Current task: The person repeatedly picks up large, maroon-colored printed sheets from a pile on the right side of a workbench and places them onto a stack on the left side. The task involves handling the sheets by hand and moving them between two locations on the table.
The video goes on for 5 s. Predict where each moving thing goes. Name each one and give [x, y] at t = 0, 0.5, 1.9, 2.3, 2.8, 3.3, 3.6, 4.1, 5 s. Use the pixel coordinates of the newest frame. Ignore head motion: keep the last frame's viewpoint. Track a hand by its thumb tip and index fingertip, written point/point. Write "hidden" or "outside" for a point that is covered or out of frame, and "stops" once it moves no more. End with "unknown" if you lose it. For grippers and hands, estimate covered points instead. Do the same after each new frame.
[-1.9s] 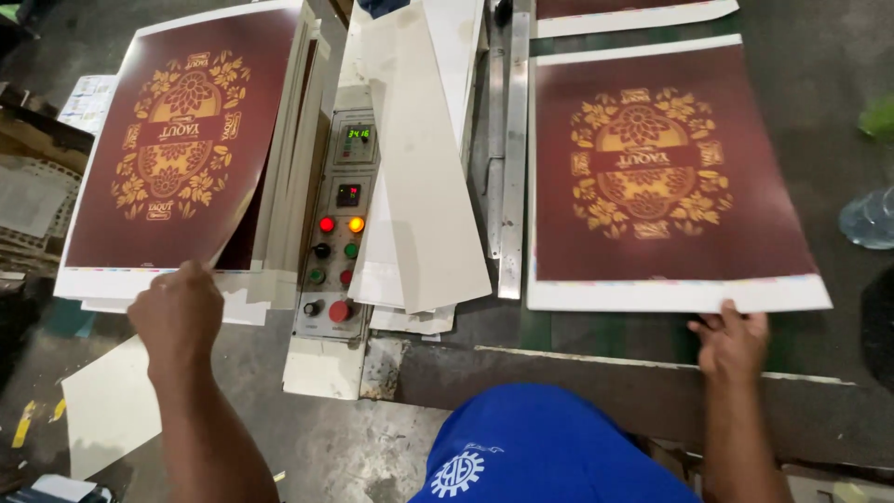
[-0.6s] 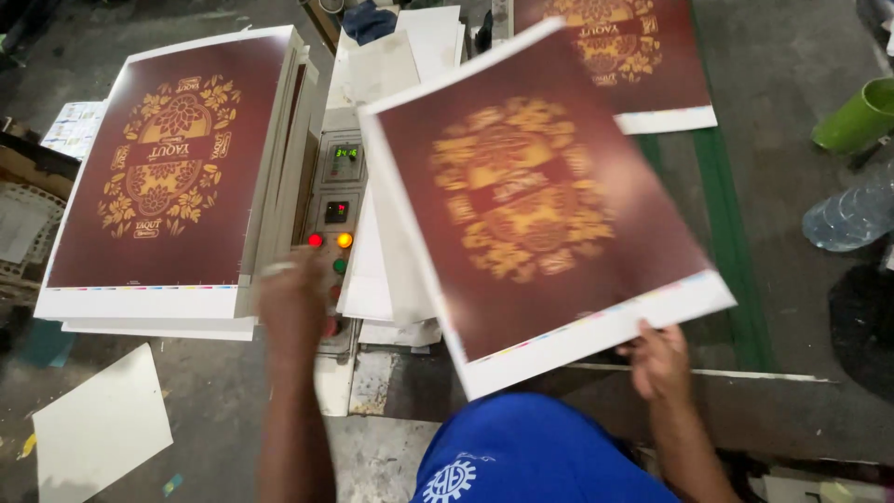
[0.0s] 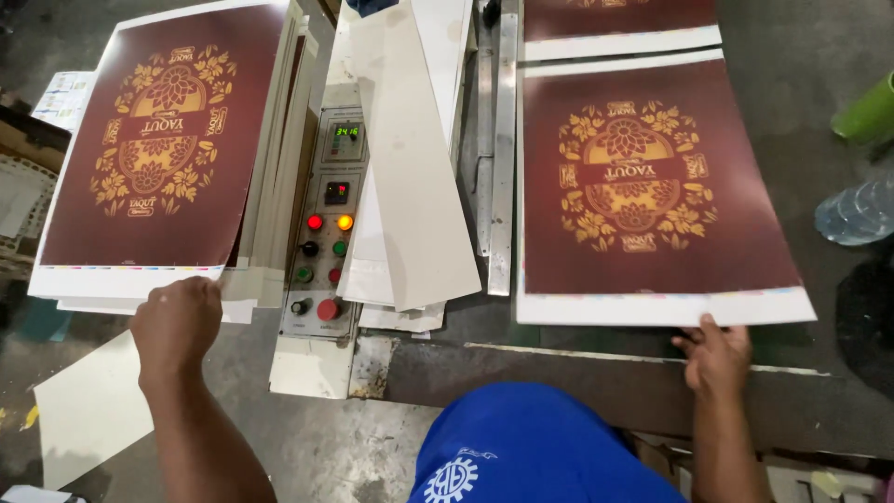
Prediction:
maroon printed sheet: [633, 175] [588, 11] [588, 11] [588, 11] [588, 11] hidden hidden hidden hidden
maroon printed sheet: [163, 130] [152, 144] [631, 200] [621, 150] [550, 97] [550, 97] [550, 97] [550, 97] hidden
maroon printed sheet: hidden [263, 76] [157, 120] [162, 144] [282, 200] [436, 180] [578, 173] [622, 185] [603, 1]
maroon printed sheet: hidden hidden hidden [73, 147] [73, 147] [73, 147] [73, 147] [141, 133] [284, 225]
left hand: [215, 284]/[207, 292] [226, 271]/[225, 290] [206, 256]/[189, 270] [207, 236]/[205, 266] [454, 270]/[446, 280] [441, 259]/[432, 241] [259, 240]/[218, 234] [172, 269]/[166, 285] [490, 270]/[474, 283]
right hand: [705, 315]/[715, 303] [662, 268]/[670, 255] [749, 340]/[761, 324] [702, 268]/[708, 258] [559, 298]/[555, 276] [573, 297]/[569, 287] [669, 313]/[670, 305] [706, 326]/[712, 313] [523, 321]/[514, 296]

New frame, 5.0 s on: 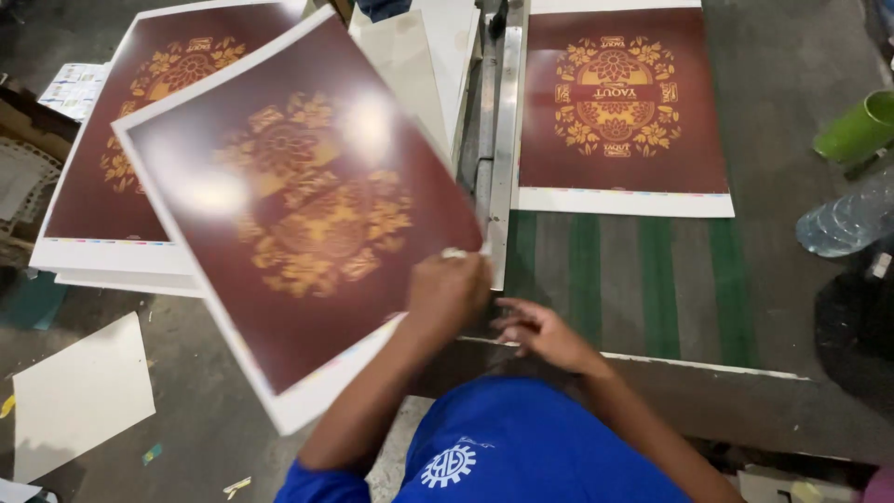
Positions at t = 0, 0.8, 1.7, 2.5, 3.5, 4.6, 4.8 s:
maroon printed sheet: [307, 196] [573, 186] [609, 137] [590, 49] [590, 49] hidden hidden
maroon printed sheet: [147, 91] [147, 91] [196, 141] [448, 190] [616, 182] [595, 77] [595, 77]
maroon printed sheet: hidden hidden [42, 164] [42, 164] [169, 124] [423, 227] [537, 219]
left hand: [488, 268]/[472, 280] [259, 232]/[206, 227] [264, 237]/[255, 260] [431, 261]/[431, 243] [143, 249]/[140, 268] [344, 283]/[331, 254] [259, 232]/[190, 221]
right hand: [518, 323]/[509, 299] [681, 318]/[684, 311] [677, 257]/[676, 251] [579, 306]/[576, 297] [677, 312]/[683, 302] [602, 346]/[602, 335] [671, 366]/[677, 357]

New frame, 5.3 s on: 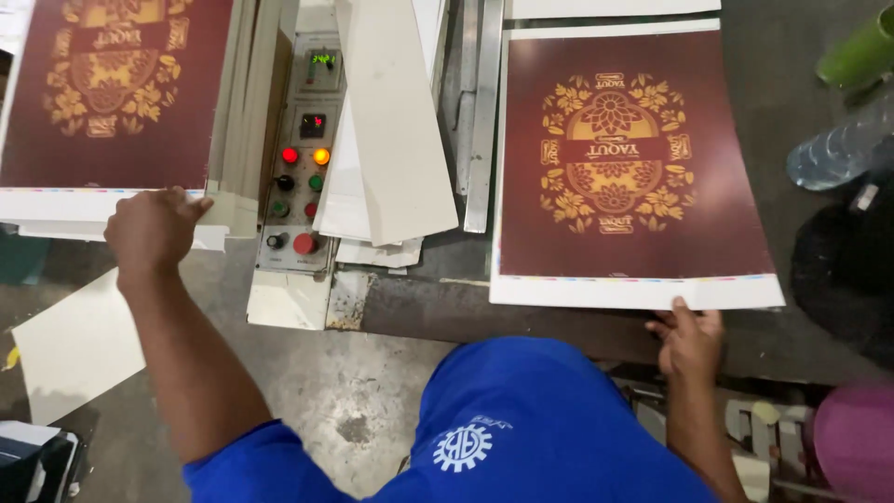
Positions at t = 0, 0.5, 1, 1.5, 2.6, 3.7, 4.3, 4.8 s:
maroon printed sheet: [615, 152] outside outside outside outside hidden hidden hidden
maroon printed sheet: [116, 45] [122, 70] [347, 205] [499, 156] outside stops
maroon printed sheet: hidden [86, 52] [86, 52] [86, 52] [98, 45] [567, 145] [613, 141] outside
maroon printed sheet: hidden hidden hidden hidden [203, 73] [203, 73] [112, 45] [72, 43]
left hand: [203, 196]/[180, 198] [191, 199]/[191, 221] [533, 268]/[515, 269] [210, 206]/[145, 192] [145, 187]/[144, 212] [228, 191]/[173, 185] [148, 208]/[151, 223] [113, 178]/[111, 201]
right hand: [678, 299]/[688, 286] [644, 268]/[658, 253] [491, 307]/[484, 297] [595, 300]/[607, 286] [649, 247]/[654, 236] [649, 293]/[656, 281] [665, 289]/[669, 280] [633, 267]/[644, 251]

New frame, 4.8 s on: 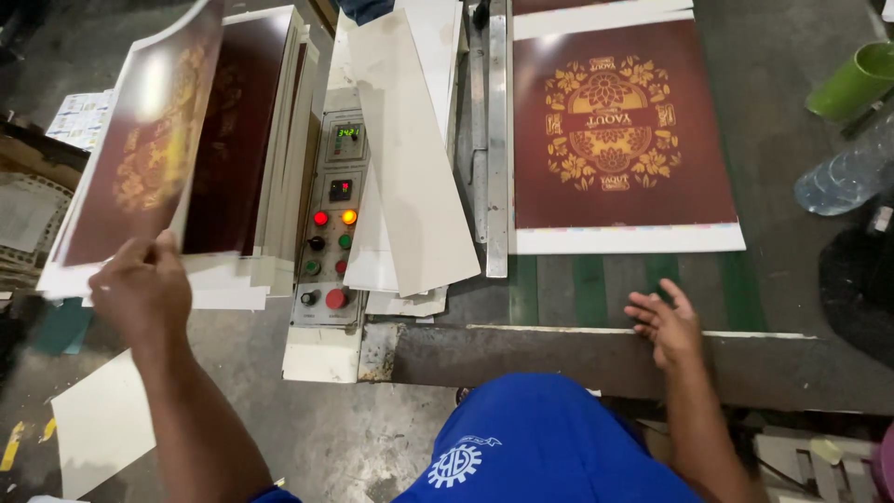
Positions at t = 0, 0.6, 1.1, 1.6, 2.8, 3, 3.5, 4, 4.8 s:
maroon printed sheet: [151, 133] [370, 203] [581, 191] [613, 190] [575, 41] [575, 41] [575, 41] [575, 41] hidden
maroon printed sheet: [235, 140] [235, 140] [235, 140] [235, 140] [317, 168] [395, 175] [605, 186] [614, 157] [574, 18]
maroon printed sheet: hidden hidden hidden hidden [131, 138] [131, 138] [131, 138] [178, 115] [255, 147]
left hand: [173, 240]/[170, 259] [556, 281]/[532, 283] [309, 234]/[255, 229] [246, 268]/[227, 270] [491, 252]/[470, 266] [540, 278]/[516, 276] [266, 243]/[218, 246] [252, 261]/[223, 275] [392, 244]/[387, 253]
right hand: [652, 297]/[662, 281] [514, 328]/[511, 310] [678, 328]/[683, 314] [694, 327]/[701, 316] [503, 315]/[497, 295] [513, 306]/[510, 301] [682, 338]/[686, 327] [687, 290]/[688, 280] [546, 293]/[540, 276]

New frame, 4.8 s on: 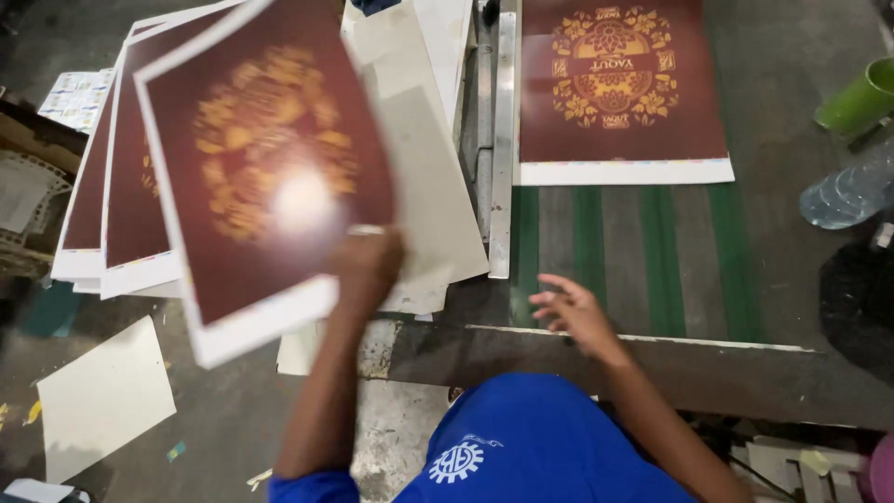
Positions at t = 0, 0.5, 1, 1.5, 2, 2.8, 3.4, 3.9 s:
maroon printed sheet: [272, 147] [461, 168] [620, 197] [620, 133] [575, 51] stops
maroon printed sheet: [136, 175] [136, 175] [165, 106] [221, 114] [221, 181] [555, 208] [606, 169] [584, 75]
maroon printed sheet: [87, 196] [87, 196] [87, 196] [87, 196] [87, 196] [87, 196] [168, 132] [265, 181]
left hand: [396, 242]/[391, 251] [462, 253]/[447, 235] [275, 246]/[256, 229] [286, 225]/[286, 234] [450, 278]/[449, 272] [259, 228]/[220, 235] [200, 221]/[205, 246] [395, 259]/[393, 264]
right hand: [548, 296]/[542, 278] [590, 293]/[588, 286] [721, 343]/[726, 333] [697, 248]/[697, 241] [559, 279]/[552, 261] [712, 335]/[729, 317] [721, 294]/[732, 283] [643, 261]/[647, 249]

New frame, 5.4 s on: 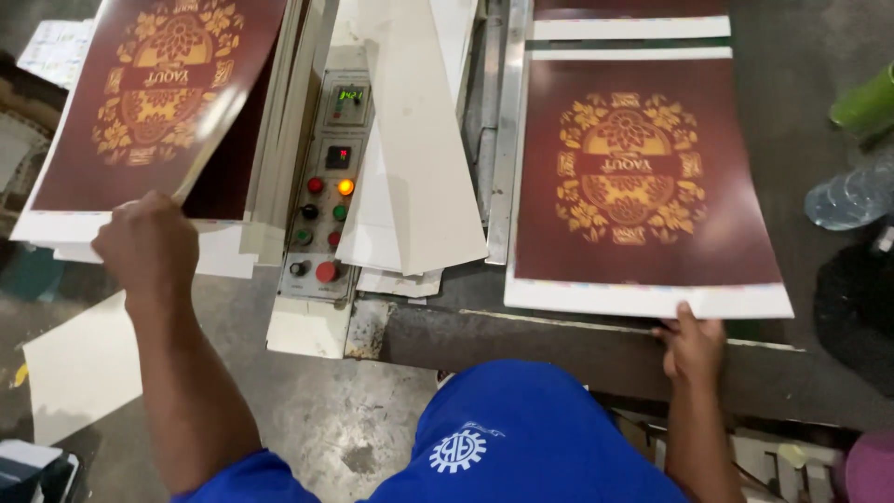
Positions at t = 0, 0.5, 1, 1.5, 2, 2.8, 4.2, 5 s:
maroon printed sheet: [629, 168] [589, 83] [589, 83] [589, 83] [589, 83] [589, 83] hidden hidden
maroon printed sheet: [165, 80] [248, 162] [437, 166] [587, 179] [633, 169] [636, 58] stops
maroon printed sheet: [230, 168] [230, 168] [230, 168] [230, 168] [152, 78] [370, 165] [629, 180] [674, 75]
maroon printed sheet: hidden hidden hidden hidden [243, 135] [243, 135] [145, 90] [328, 184]
left hand: [169, 206]/[167, 225] [387, 250]/[381, 255] [504, 255]/[490, 241] [239, 223]/[194, 232] [183, 192]/[187, 220] [525, 258]/[519, 258] [205, 225]/[199, 246] [485, 248]/[480, 256]
right hand: [685, 303]/[693, 294] [628, 268]/[631, 254] [555, 300]/[552, 292] [683, 321]/[685, 307] [696, 319]/[701, 308] [516, 315]/[510, 293] [674, 319]/[679, 307] [520, 306]/[512, 274]

